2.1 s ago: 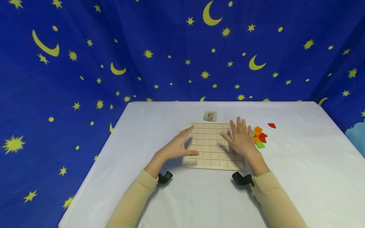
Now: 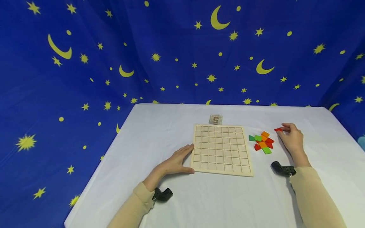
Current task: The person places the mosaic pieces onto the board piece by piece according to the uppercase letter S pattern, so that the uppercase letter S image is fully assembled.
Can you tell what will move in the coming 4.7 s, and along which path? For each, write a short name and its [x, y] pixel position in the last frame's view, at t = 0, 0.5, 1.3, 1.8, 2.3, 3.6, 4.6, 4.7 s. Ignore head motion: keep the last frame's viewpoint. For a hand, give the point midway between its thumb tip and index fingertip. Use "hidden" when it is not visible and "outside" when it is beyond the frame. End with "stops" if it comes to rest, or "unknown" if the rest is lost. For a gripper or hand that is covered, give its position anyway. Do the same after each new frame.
red quarter-circle mosaic piece: [278, 130] [279, 130] [277, 129] [276, 129] [274, 129] [273, 129] [278, 122] [278, 121]

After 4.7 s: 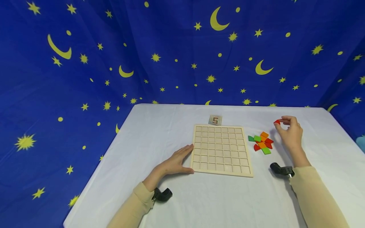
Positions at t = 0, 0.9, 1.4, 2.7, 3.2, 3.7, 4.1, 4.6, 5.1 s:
red quarter-circle mosaic piece: [277, 122] [264, 116] [247, 119] [226, 130] [225, 133] stops
right hand: [279, 120] [265, 114] [247, 117] [226, 126] [224, 130] [223, 131] [224, 126] [254, 122] [274, 128]

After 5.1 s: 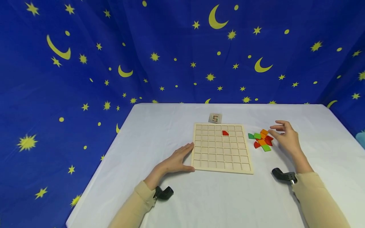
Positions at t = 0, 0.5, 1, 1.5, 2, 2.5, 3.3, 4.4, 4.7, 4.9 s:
orange square mosaic piece: [264, 132] [264, 132] [264, 131] [264, 121] [244, 122] [222, 123] [218, 128] [218, 133] stops
right hand: [273, 125] [269, 129] [269, 127] [269, 117] [247, 119] [224, 119] [220, 124] [219, 127] [222, 119] [230, 116]

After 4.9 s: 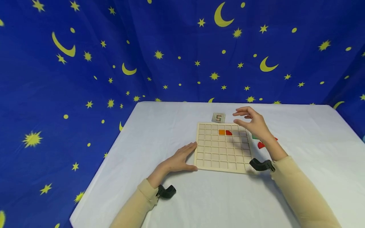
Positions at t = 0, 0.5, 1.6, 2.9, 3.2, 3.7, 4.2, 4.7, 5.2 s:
red quarter-circle mosaic piece: [261, 145] [261, 145] [261, 145] [256, 122] [246, 120] [228, 119] [221, 122] [218, 125] [216, 130]
right hand: [234, 116] [265, 129] [259, 143] [256, 120] [246, 118] [227, 117] [220, 119] [217, 123] [215, 128]

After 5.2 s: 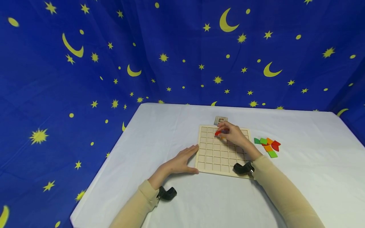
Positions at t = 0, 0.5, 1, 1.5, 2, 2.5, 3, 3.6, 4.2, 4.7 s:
light green square mosaic piece: [263, 141] [263, 141] [263, 141] [263, 141] [263, 141] [263, 141] [264, 141] [265, 135] [248, 129] [223, 132]
right hand: [217, 131] [216, 133] [215, 134] [217, 128] [244, 124] [269, 129] [266, 138] [266, 134] [249, 128] [224, 131]

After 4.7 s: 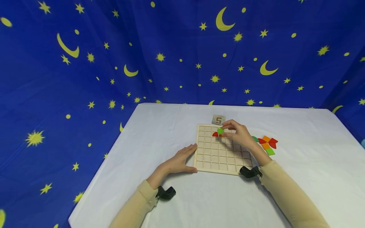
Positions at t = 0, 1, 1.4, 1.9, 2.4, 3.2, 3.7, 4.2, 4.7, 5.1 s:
light green square mosaic piece: [221, 131] [215, 139] stops
right hand: [221, 130] [214, 138] [216, 134] [215, 138] [223, 127] [280, 125] [275, 137] stops

